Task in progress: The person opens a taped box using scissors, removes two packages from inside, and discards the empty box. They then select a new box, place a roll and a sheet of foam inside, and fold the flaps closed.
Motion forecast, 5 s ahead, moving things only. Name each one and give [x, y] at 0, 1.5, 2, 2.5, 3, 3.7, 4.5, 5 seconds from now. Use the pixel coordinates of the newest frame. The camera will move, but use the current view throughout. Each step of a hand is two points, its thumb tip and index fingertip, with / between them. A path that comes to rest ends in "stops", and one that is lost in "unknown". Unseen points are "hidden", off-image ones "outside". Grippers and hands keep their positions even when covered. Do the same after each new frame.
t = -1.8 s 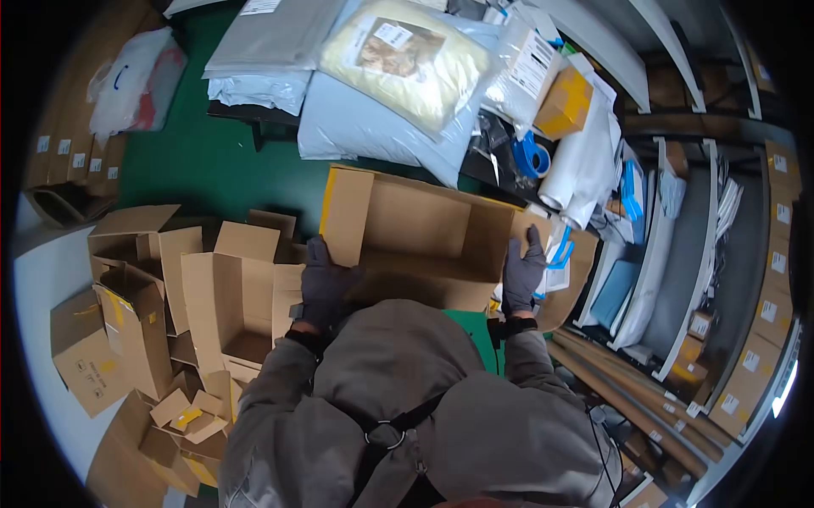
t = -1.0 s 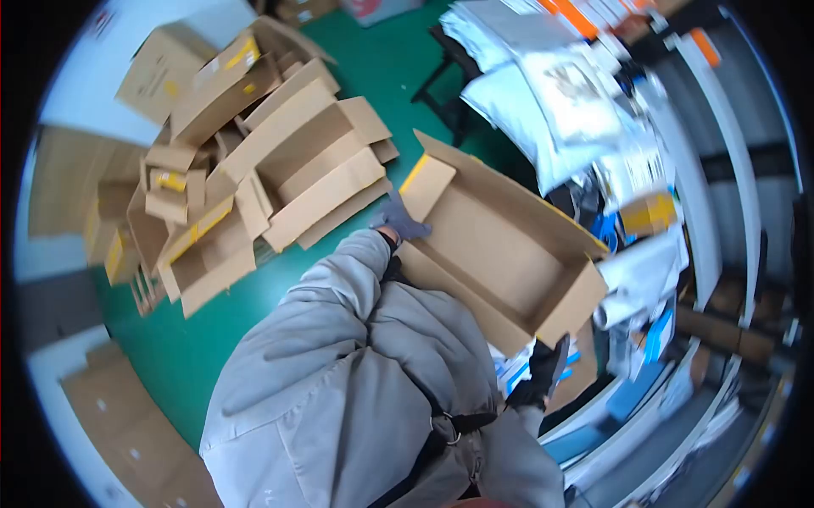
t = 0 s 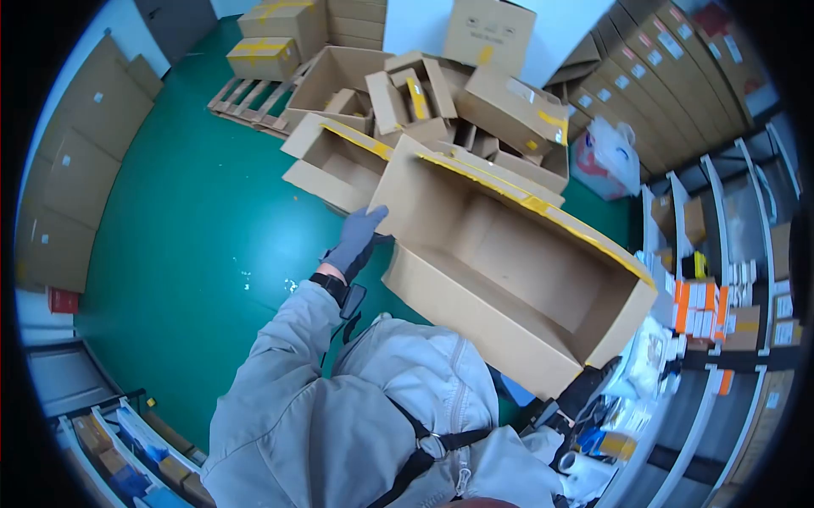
open empty cardboard box: [509, 267] [397, 154] [377, 154] stops
left hand: [384, 209]/[385, 208] [264, 323]/[262, 322] [180, 234]/[184, 242] [191, 272]/[192, 273] [141, 213]/[146, 217] [132, 150]/[131, 154] [161, 92]/[164, 93] [178, 66]/[178, 69]
right hand: [588, 370]/[612, 364] [415, 187]/[419, 194] [299, 195]/[300, 192] [273, 208]/[280, 208] [210, 101]/[209, 107] [209, 139]/[220, 134] [213, 113]/[209, 121] [240, 42]/[234, 48]

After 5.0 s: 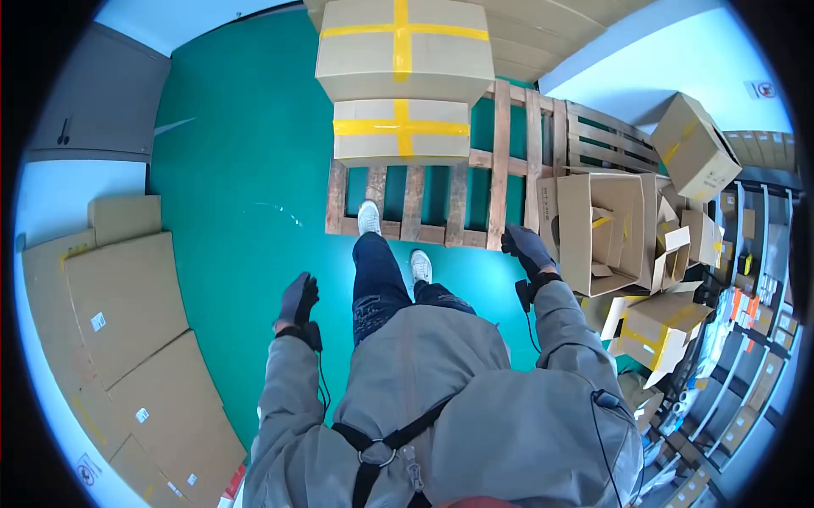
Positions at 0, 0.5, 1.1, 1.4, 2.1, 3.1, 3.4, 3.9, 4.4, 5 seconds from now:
cardboard box with yellow tape cross: [402, 131] [402, 131] [402, 138] [400, 177] [413, 198] [417, 239] [477, 271] [472, 373] [508, 410] [548, 430]
left hand: [309, 274]/[314, 277] [305, 170]/[310, 174] [347, 132]/[342, 139] [337, 161]/[340, 169] [351, 182]/[357, 185] [344, 169]/[357, 175] [431, 202]/[443, 205] [508, 334]/[500, 326] [569, 384]/[556, 376] [603, 411]/[589, 400]
right hand: [512, 224]/[506, 241] [496, 213]/[496, 223] [457, 135]/[460, 141] [463, 173]/[466, 182] [483, 184]/[485, 200] [536, 261]/[521, 275] [570, 355]/[550, 351] [472, 464]/[462, 452] [472, 482]/[462, 469] [509, 489]/[500, 481]

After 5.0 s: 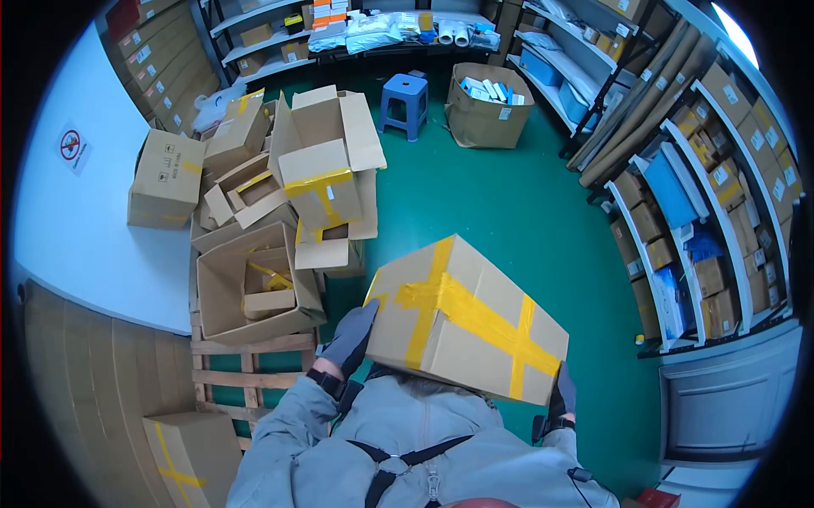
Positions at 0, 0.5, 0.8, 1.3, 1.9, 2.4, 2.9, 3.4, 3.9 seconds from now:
cardboard box with yellow tape cross: [464, 320] [478, 226] [486, 200] [490, 129] [482, 98] [481, 68] [454, 51] [439, 51] [418, 50]
left hand: [373, 301]/[374, 318] [412, 172]/[405, 189] [427, 143]/[419, 159] [437, 101]/[429, 118] [433, 90]/[431, 106] [443, 60]/[439, 74] [421, 47]/[423, 56] [408, 57]/[410, 65] [390, 51]/[388, 58]
right hand: [565, 356]/[556, 362] [570, 304]/[561, 313] [571, 280]/[560, 289] [572, 165]/[564, 177] unknown

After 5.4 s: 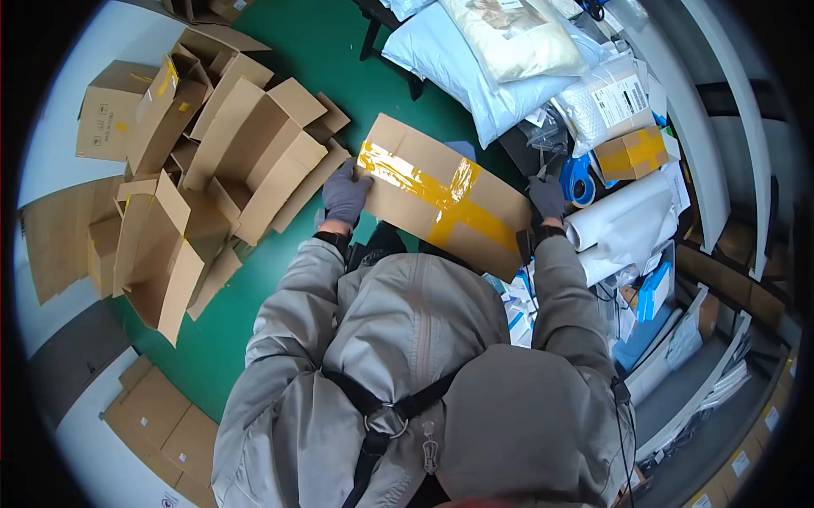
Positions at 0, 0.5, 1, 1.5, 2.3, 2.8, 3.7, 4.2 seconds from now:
cardboard box with yellow tape cross: [443, 197] [433, 197] [418, 186] [424, 185] [437, 189] [442, 195] [453, 204] [452, 214]
black-handled scissors: [544, 170] [459, 187] [390, 167] [396, 173] [441, 197] [479, 220] [497, 231] [510, 240]
left hand: [369, 177]/[355, 158] [357, 187]/[350, 183] [349, 175]/[342, 167] [375, 178]/[356, 169] [382, 169]/[362, 163] [389, 170]/[363, 160] [470, 240]/[472, 212] [476, 244]/[470, 223]
right hand: [533, 177]/[541, 177] [451, 207]/[453, 202] [392, 183]/[401, 185] [405, 185]/[415, 189] [457, 210]/[462, 213] [495, 234]/[499, 237] [514, 243]/[517, 246] [522, 255]/[525, 256]

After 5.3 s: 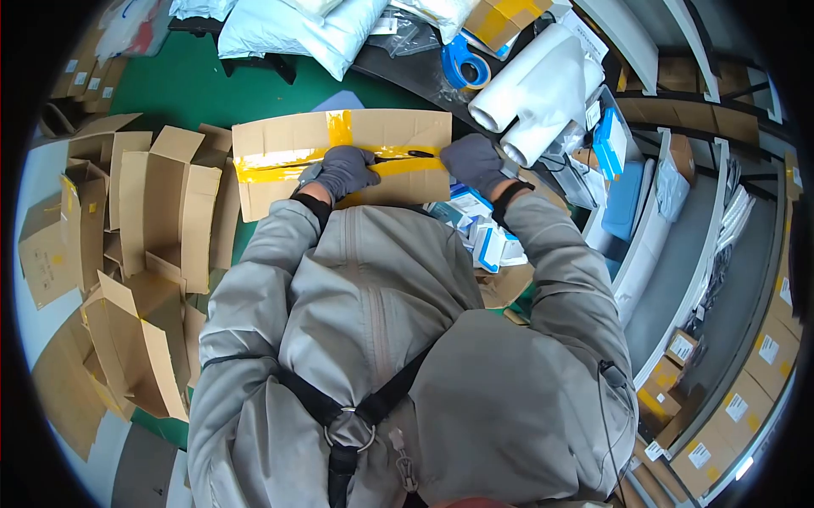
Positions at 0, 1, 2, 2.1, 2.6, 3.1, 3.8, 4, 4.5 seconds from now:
black-handled scissors: [426, 155] [458, 151] [431, 159] [423, 162] [440, 161] [445, 161] [417, 163] [434, 159] [447, 164]
left hand: [377, 180]/[372, 164] [414, 174]/[393, 157] [416, 182]/[396, 172] [413, 181]/[394, 171] [411, 182]/[394, 171] [411, 181]/[396, 172] [409, 184]/[396, 173] stops
right hand: [449, 159]/[455, 158] [474, 163]/[479, 163] [453, 169]/[455, 165] [448, 168]/[450, 162] [458, 169]/[458, 165] [468, 168]/[468, 166] [443, 168]/[446, 165] [457, 168]/[459, 166] [463, 175]/[469, 172]

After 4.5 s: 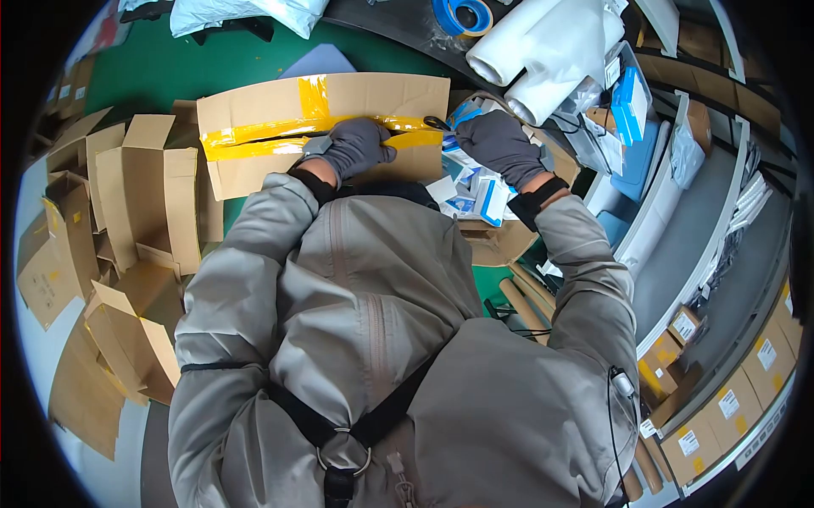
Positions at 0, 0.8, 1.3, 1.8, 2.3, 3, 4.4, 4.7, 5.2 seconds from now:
cardboard box with yellow tape cross: [322, 131] [319, 132] [319, 132] [325, 129] [320, 130] [299, 129] [299, 114] [295, 117] [268, 117]
black-handled scissors: [441, 124] [419, 126] [418, 128] [463, 143] [474, 130] [452, 70] [395, 83] stops
left hand: [395, 155]/[382, 141] [392, 157]/[380, 144] [390, 159]/[380, 146] [385, 164]/[380, 152] [295, 158]/[284, 134] [256, 171]/[246, 152] [226, 170]/[223, 151] [224, 174]/[216, 156] [191, 188]/[186, 177]
right hand: [460, 138]/[467, 134] [447, 132]/[452, 133] [444, 135]/[448, 130] [477, 154]/[478, 154] [457, 145]/[449, 148] [436, 101]/[439, 107] [389, 97]/[400, 99] [392, 96]/[404, 97] [391, 93]/[397, 99]

